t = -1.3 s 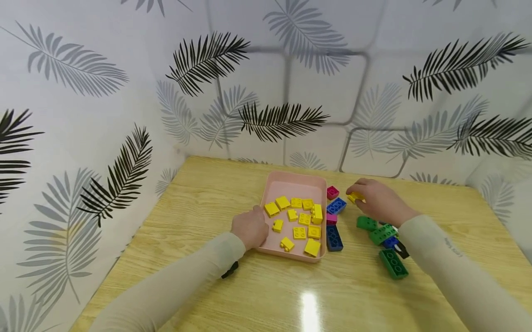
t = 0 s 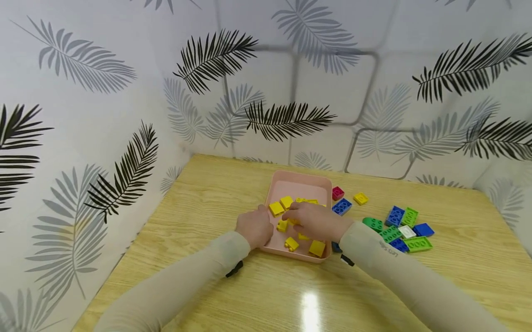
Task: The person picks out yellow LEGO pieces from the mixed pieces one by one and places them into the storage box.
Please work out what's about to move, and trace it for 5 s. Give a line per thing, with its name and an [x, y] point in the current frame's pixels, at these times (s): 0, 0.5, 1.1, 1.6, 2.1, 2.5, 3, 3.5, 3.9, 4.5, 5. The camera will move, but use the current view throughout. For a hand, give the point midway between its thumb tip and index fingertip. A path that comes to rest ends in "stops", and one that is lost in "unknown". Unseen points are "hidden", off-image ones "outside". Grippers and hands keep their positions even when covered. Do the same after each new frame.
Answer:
yellow square LEGO brick: [361, 198] [361, 198] [361, 198] [361, 198] [361, 198] [361, 199] [360, 201] [355, 199] [329, 207] [308, 226] [304, 238]
right hand: [288, 221] [298, 219] [322, 203] [341, 197] [350, 195] [351, 198] [352, 201] [343, 200] [320, 209] [301, 227] [297, 239]

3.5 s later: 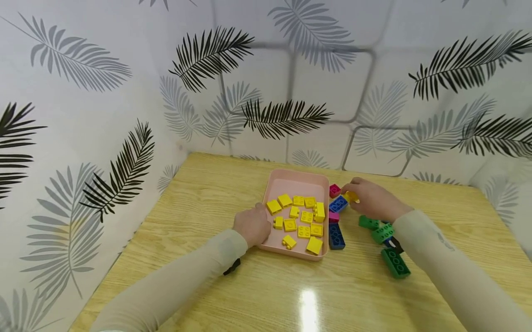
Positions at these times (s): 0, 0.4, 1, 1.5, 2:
yellow square LEGO brick: [352, 196] [326, 204] [305, 224] [301, 236] [299, 240]
right hand: [340, 198] [317, 207] [298, 225] [294, 237] [294, 236]

